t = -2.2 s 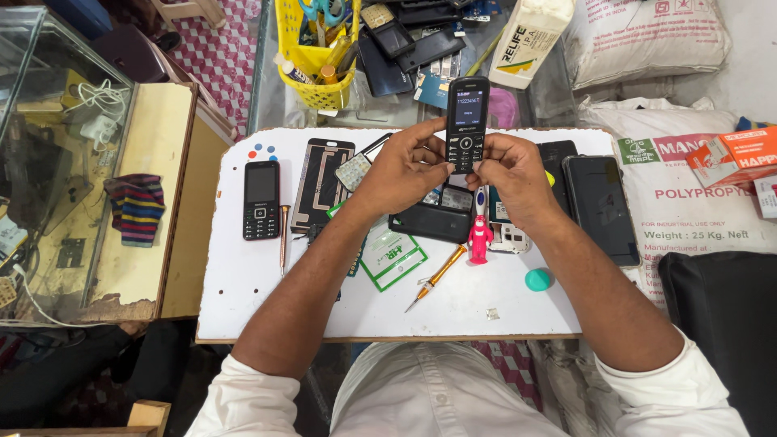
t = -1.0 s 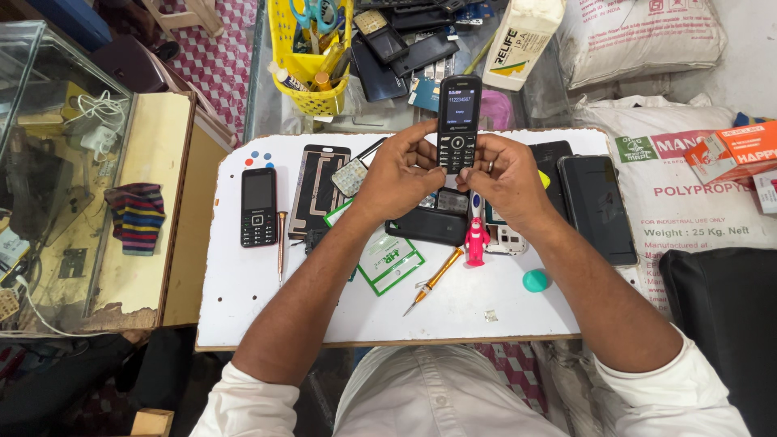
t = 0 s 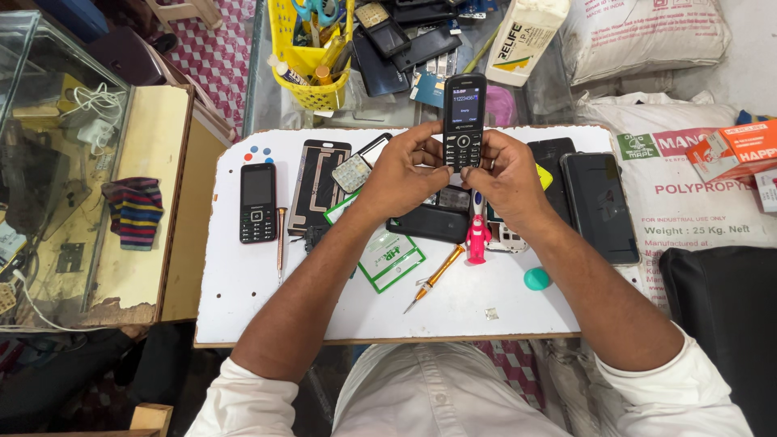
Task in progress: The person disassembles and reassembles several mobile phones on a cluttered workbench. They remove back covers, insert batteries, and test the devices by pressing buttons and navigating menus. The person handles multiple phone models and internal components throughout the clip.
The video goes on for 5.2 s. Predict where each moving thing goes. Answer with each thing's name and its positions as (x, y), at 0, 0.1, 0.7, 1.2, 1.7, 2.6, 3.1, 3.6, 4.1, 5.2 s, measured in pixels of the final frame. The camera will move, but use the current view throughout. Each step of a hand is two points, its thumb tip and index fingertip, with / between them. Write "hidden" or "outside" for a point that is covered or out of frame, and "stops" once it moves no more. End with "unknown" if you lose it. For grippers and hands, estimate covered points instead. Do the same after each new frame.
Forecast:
left hand: (450, 174)/(452, 127) (450, 173)/(453, 127) (446, 171)/(452, 128) (445, 171)/(452, 132) (447, 171)/(453, 133) (448, 150)/(458, 132) (449, 151)/(459, 133) (449, 151)/(456, 134) (449, 149)/(456, 133) (454, 154)/(460, 131)

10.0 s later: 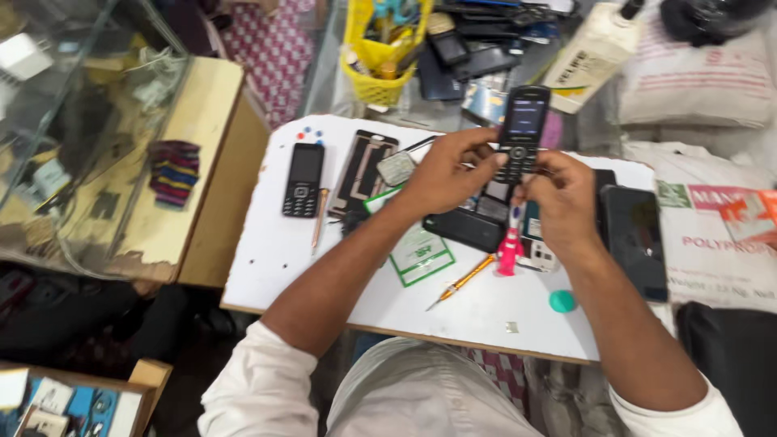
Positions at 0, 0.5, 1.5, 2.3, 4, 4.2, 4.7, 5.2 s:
black keypad phone: (521, 135) (517, 137) (501, 141) (496, 158) (481, 140) (447, 135) (364, 122) (287, 111)
white and green phone battery: hidden hidden hidden hidden (519, 173) (532, 184) (446, 256) (425, 224)
left hand: (502, 163)/(506, 142) (500, 165)/(501, 142) (513, 168)/(479, 91) (510, 158)/(514, 113) (523, 155)/(508, 83) (471, 122)/(433, 64) unknown
right hand: (528, 177)/(521, 168) (526, 181)/(518, 169) (518, 184)/(522, 169) (483, 213)/(520, 156) (505, 174)/(536, 163) (523, 191)/(527, 173) (452, 273)/(434, 253) (434, 250)/(421, 232)

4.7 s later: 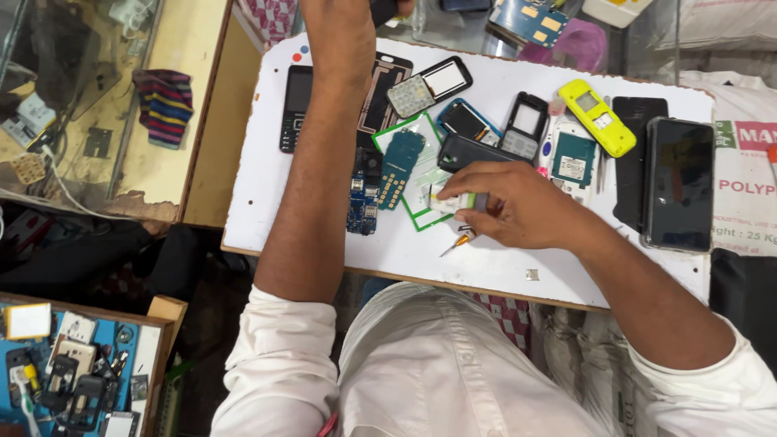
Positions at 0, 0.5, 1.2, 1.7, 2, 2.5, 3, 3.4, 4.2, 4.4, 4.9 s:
black keypad phone: (306, 47) (246, 29) (154, 178) (240, 120) (283, 132) (433, 192) (488, 239) (445, 239) (448, 232) (453, 228) (346, 207)
white and green phone battery: (456, 200) (437, 160) (446, 167) (453, 171) stops
orange screwdriver: (463, 240) (463, 240) (463, 240) (463, 240) (463, 240) (488, 197) (504, 94) (498, 129) (577, 91) (527, 164) (506, 175)
black phone back cover: (481, 157) (481, 157) (481, 157) (481, 157) (481, 157) (481, 157) (481, 157) (486, 136) (545, 97) (522, 185) (499, 204)
green and white plastic packet: (420, 170) (420, 170) (394, 127) (399, 122) (414, 133) stops
right hand: (462, 219)/(443, 197) (443, 194)/(428, 173) (350, 220)/(326, 170) (434, 194)/(420, 142) (533, 250)/(526, 215) (517, 208)/(507, 194) (510, 112)/(502, 85) (488, 177)/(505, 120) (542, 142)/(541, 92) (527, 218)/(515, 158) (502, 205)/(496, 169)

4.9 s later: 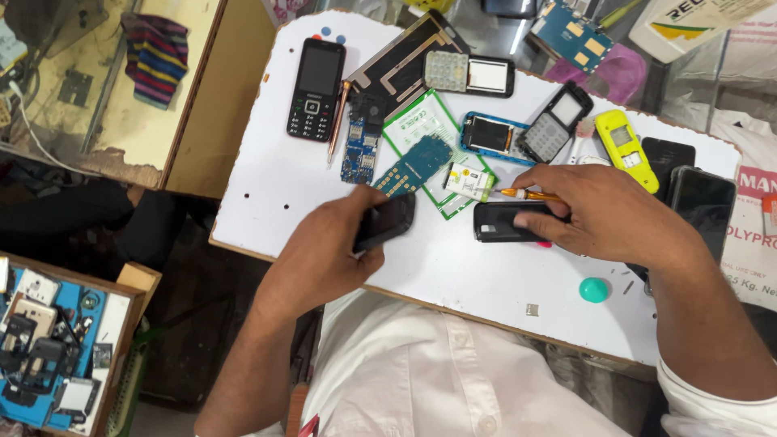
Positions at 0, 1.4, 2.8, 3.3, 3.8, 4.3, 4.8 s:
black keypad phone: (379, 225) (129, 388) stops
orange screwdriver: (529, 194) (502, 198) stops
black phone front housing with keypad: (555, 123) (546, 145) (536, 137) (529, 137) stops
blue phone body with screen: (498, 137) (498, 137) (500, 127) (496, 132) (495, 128) (497, 119) (498, 126)
left hand: (377, 250)/(380, 205) (464, 200)/(466, 134) (486, 158)/(507, 96) (492, 164)/(511, 95) (493, 166)/(513, 97) (504, 142)/(518, 100) (504, 132)/(519, 101)
right hand: (522, 226)/(518, 186) (531, 175)/(540, 126) (578, 134)/(580, 108) (551, 170)/(567, 106) (552, 178)/(568, 116) stops

